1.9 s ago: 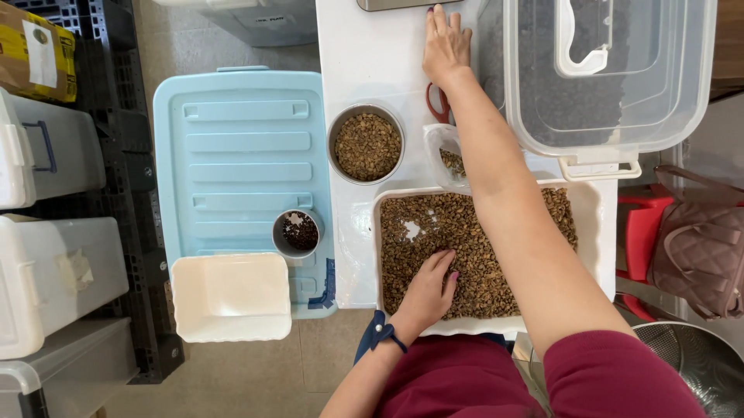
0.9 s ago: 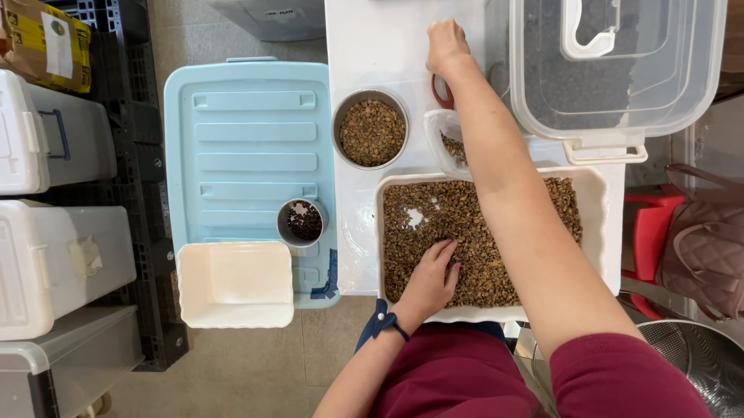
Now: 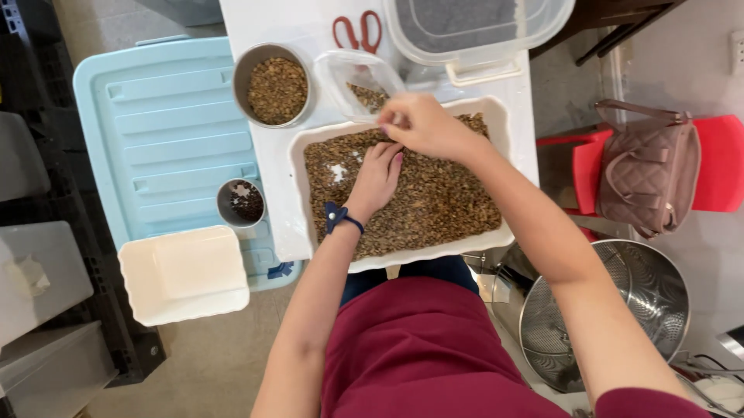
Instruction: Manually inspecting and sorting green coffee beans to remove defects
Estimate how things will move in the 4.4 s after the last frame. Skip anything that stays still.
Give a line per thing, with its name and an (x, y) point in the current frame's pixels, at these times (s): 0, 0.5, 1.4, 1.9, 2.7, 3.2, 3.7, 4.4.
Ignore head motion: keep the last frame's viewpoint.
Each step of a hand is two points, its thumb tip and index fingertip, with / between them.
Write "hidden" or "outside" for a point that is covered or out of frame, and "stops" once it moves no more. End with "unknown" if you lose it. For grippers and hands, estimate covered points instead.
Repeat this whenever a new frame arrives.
handful of green coffee beans: hidden (402, 180) (385, 192) (386, 196) (385, 201) (385, 204) (382, 204) (385, 194)
left hand: (398, 153)/(403, 143) (405, 152)/(407, 156) (364, 174)/(392, 163) (364, 178)/(394, 165) (360, 184)/(394, 169) (362, 184)/(396, 170) (366, 184)/(394, 170) (364, 178)/(392, 164)
right hand: (384, 132)/(382, 128) (410, 193)/(412, 161) (400, 191)/(395, 183) (405, 188)/(401, 191) (417, 192)/(412, 184) (401, 202)/(396, 193) (394, 200)/(391, 196) (421, 198)/(405, 204)

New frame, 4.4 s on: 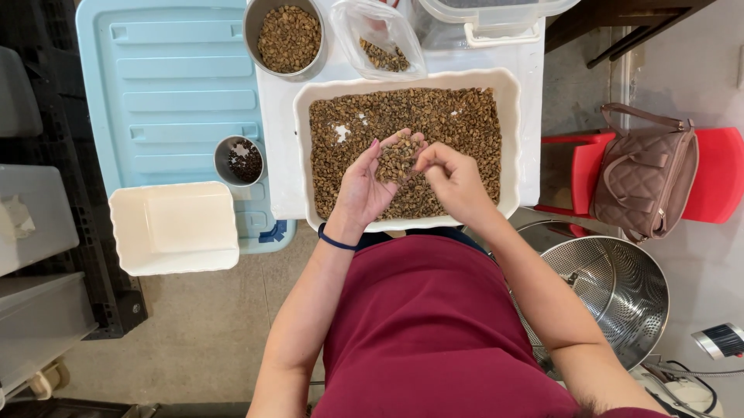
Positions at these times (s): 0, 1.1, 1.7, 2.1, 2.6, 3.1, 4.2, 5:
handful of green coffee beans: (396, 160) (397, 157) (399, 154) (397, 160) (396, 157) (398, 156) (409, 152) (400, 150)
left hand: (378, 140)/(407, 130) (375, 139)/(404, 129) (380, 141)/(411, 128) (371, 138)/(407, 130) (364, 133)/(408, 126) (366, 135)/(409, 127) (378, 130)/(420, 125) (368, 127)/(411, 118)
right hand: (432, 166)/(416, 169) (425, 170)/(415, 177) (398, 168)/(389, 164) (421, 160)/(412, 164) (403, 186)/(396, 181) (406, 180)/(397, 178) (394, 178)/(390, 171) (433, 181)/(420, 185)

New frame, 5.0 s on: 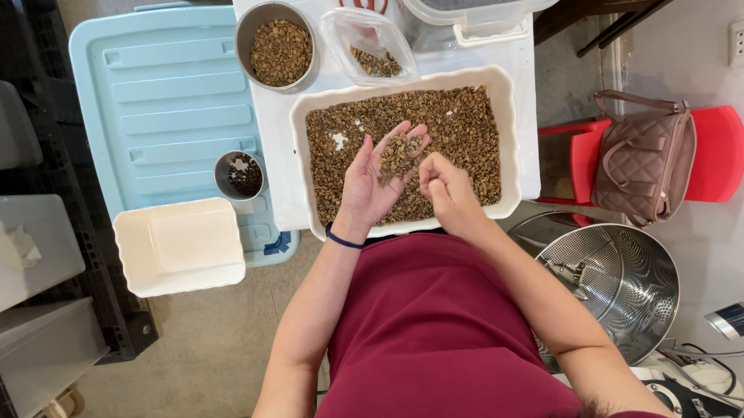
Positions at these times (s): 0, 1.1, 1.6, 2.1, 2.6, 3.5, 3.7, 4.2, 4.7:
handful of green coffee beans: (399, 154) (395, 165) (393, 178) (396, 180) (399, 164) stops
left hand: (365, 134)/(407, 122) (362, 142)/(407, 131) (373, 145)/(416, 139) (373, 149)/(413, 146) (365, 139)/(416, 132) stops
right hand: (433, 183)/(421, 187) (417, 168)/(409, 161) (402, 166)/(392, 161) (410, 161)/(405, 163) (419, 179)/(408, 177) (422, 159)/(410, 160) (424, 164)/(415, 156) (422, 166)/(414, 156) (408, 181)/(403, 175)

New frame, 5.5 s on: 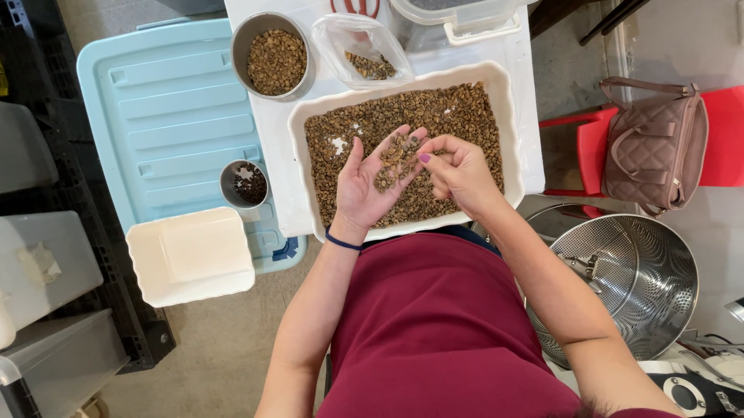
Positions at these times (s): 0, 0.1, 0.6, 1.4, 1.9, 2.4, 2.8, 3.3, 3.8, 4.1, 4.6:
right hand: (422, 156)/(420, 149) (427, 156)/(426, 151) (415, 172)/(409, 170) (416, 163)/(413, 158) (422, 164)/(417, 161) (424, 156)/(422, 166) (426, 174)/(413, 177) (415, 182)/(401, 176) (434, 181)/(427, 193) (408, 197)/(396, 193) (404, 198)/(398, 191)

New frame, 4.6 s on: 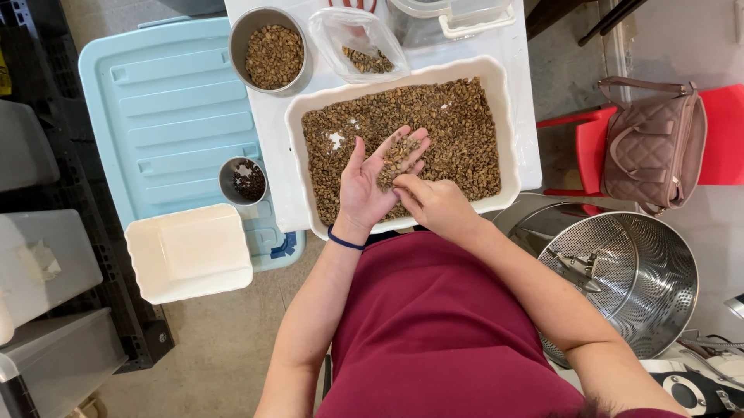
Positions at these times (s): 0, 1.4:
right hand: (400, 190)/(393, 183) (407, 161)/(393, 158)

